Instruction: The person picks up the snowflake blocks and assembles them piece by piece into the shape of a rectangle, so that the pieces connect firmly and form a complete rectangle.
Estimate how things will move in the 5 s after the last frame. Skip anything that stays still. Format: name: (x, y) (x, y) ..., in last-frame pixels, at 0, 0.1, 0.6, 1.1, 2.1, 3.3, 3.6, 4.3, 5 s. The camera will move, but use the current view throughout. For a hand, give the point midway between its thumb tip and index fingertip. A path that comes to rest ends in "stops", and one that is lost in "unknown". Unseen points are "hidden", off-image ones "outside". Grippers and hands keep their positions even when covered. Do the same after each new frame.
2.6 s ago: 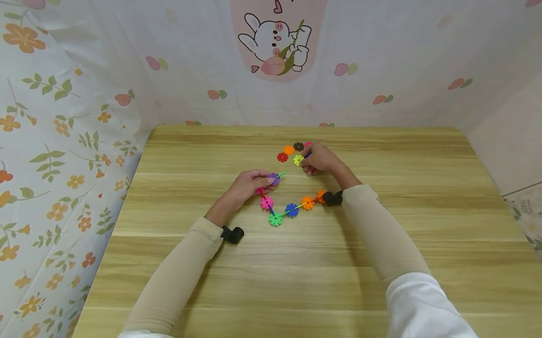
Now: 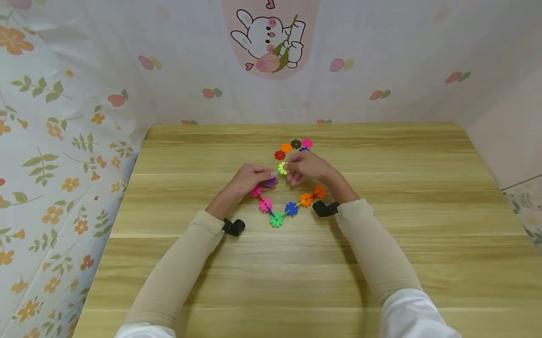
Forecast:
right hand: (288, 170) (287, 170) (285, 172) (282, 173) (287, 164) (306, 147) (305, 149) (307, 155) (308, 157)

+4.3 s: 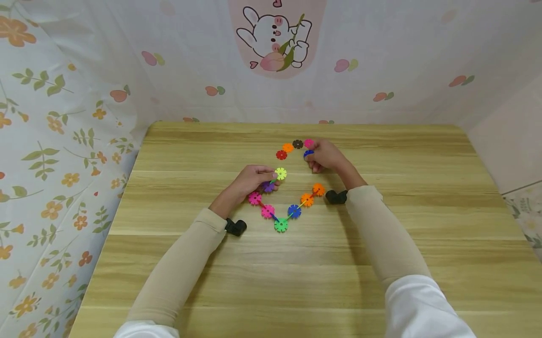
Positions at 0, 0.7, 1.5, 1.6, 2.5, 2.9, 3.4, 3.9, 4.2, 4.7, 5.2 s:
blue snowflake block: (308, 153) (309, 158) (295, 165) (293, 165) (287, 168) stops
right hand: (309, 156) (311, 157) (297, 165) (295, 166) (290, 169) (289, 170) (288, 169) (289, 170) (289, 169) (289, 169) (292, 165)

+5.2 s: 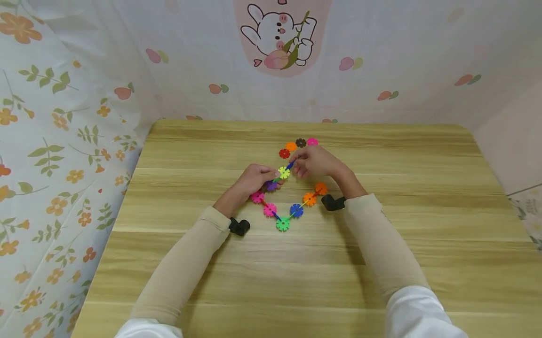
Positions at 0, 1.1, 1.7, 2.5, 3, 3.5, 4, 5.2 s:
pink snowflake block: (313, 142) (312, 142) (312, 142) (313, 144) (315, 144) (315, 150) (313, 152) (296, 161)
right hand: (295, 164) (314, 140) (314, 139) (314, 143) (315, 149) (319, 151) (316, 152) (299, 161)

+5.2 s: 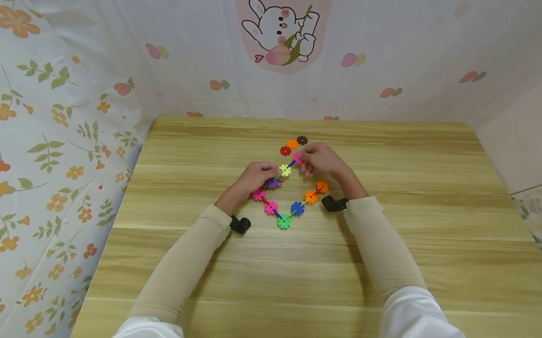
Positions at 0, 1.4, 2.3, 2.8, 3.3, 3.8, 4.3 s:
multicolored snowflake block chain: (271, 207) (268, 213) (274, 218) (281, 225) (288, 223) stops
yellow-green snowflake block: (285, 170) (280, 175) (280, 177) (276, 182) stops
blue snowflake block: (291, 164) (285, 167) (284, 170) (280, 175) stops
pink snowflake block: (297, 159) (289, 160) (288, 164) (283, 167) (278, 166) stops
right hand: (301, 158) (293, 160) (292, 162) (294, 158) (306, 141) (308, 136) (305, 136)

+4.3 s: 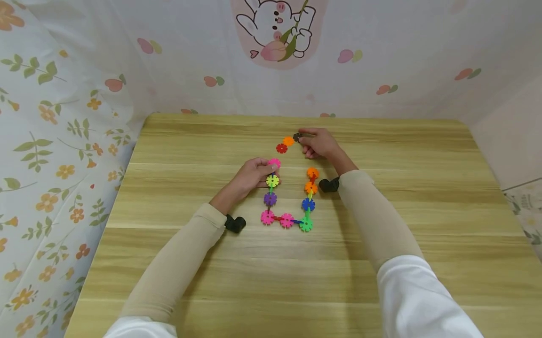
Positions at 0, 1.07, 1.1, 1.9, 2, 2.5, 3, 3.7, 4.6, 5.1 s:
dark brown snowflake block: (297, 137) (303, 138) (304, 137) (305, 141) (306, 141) (307, 143) (302, 152) (291, 163) (285, 166) (284, 167)
right hand: (302, 133) (306, 140) (306, 141) (308, 143) (309, 144) (311, 146) (307, 156) (294, 166) (288, 171) (286, 171)

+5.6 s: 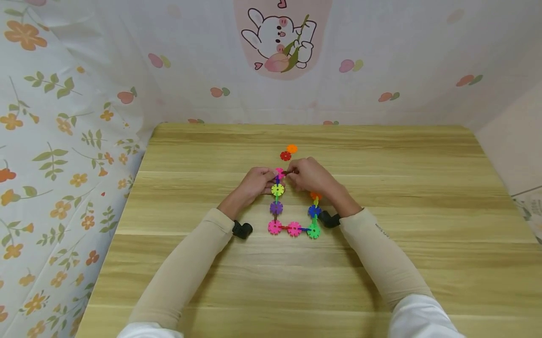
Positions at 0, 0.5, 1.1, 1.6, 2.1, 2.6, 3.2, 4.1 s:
orange snowflake block: (292, 148) (292, 148) (292, 148) (292, 148) (291, 149) (293, 149) (298, 147) (307, 148)
right hand: (290, 177) (297, 168) (298, 155) (296, 146) (294, 146) (296, 149) (301, 149) (311, 150)

